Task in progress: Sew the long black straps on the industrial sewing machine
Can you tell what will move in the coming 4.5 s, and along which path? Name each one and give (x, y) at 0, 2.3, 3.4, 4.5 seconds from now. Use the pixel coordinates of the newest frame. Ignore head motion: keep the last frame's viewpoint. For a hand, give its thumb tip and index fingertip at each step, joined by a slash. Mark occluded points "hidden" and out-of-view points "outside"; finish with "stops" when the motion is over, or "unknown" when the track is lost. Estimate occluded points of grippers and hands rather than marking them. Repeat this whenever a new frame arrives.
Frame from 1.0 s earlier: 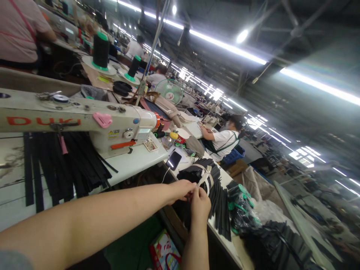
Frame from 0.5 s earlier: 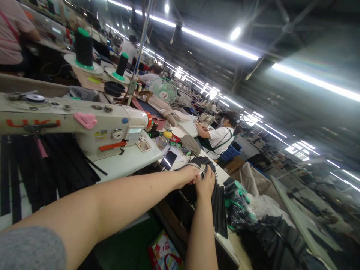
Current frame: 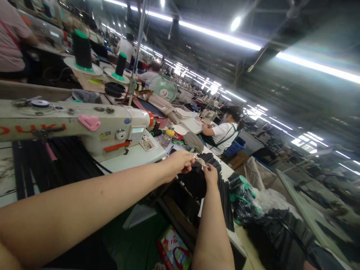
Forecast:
long beige fabric strip: (200, 161) hidden (195, 226) (181, 232)
left hand: (199, 154)/(194, 162) (135, 203)/(140, 212) (193, 237)/(185, 236) (171, 248)/(167, 249)

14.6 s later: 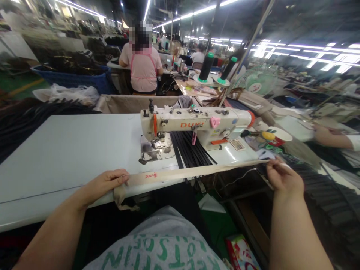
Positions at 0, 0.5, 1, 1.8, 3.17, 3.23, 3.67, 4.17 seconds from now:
long beige fabric strip: (191, 173) (201, 175) (205, 180) (153, 193) (150, 197) (150, 197) (138, 199) (149, 194)
left hand: (129, 177)/(126, 185) (133, 179)/(132, 186) (137, 185)/(140, 186) (137, 187)/(141, 188) (137, 200)/(132, 200) (137, 199)/(131, 200) (126, 184)/(127, 179) (133, 213)/(136, 211)
right hand: (273, 161)/(276, 158) (272, 161)/(280, 159) (269, 161)/(275, 155) (147, 200)/(149, 184) (156, 194)/(155, 186) (155, 194)/(155, 186) (129, 229)/(130, 206) (126, 203)/(127, 196)

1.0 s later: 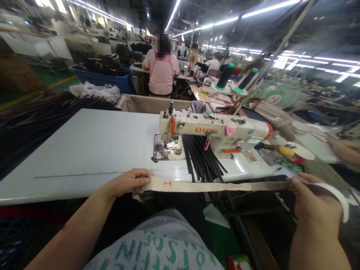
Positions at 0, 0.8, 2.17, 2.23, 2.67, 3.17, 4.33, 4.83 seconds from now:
long beige fabric strip: (217, 187) (165, 192) (160, 195) (160, 195) (150, 195) (160, 192) hidden hidden
left hand: (151, 181)/(152, 183) (151, 183)/(153, 185) (148, 195)/(143, 196) (148, 195)/(142, 195) (143, 178)/(142, 174) (142, 208)/(144, 206) unknown
right hand: (288, 178)/(296, 173) (159, 197)/(162, 182) (166, 193)/(165, 185) (166, 193)/(165, 185) (139, 222)/(141, 201) (141, 196)/(140, 190) (128, 213)/(133, 211) (159, 176)/(162, 179)

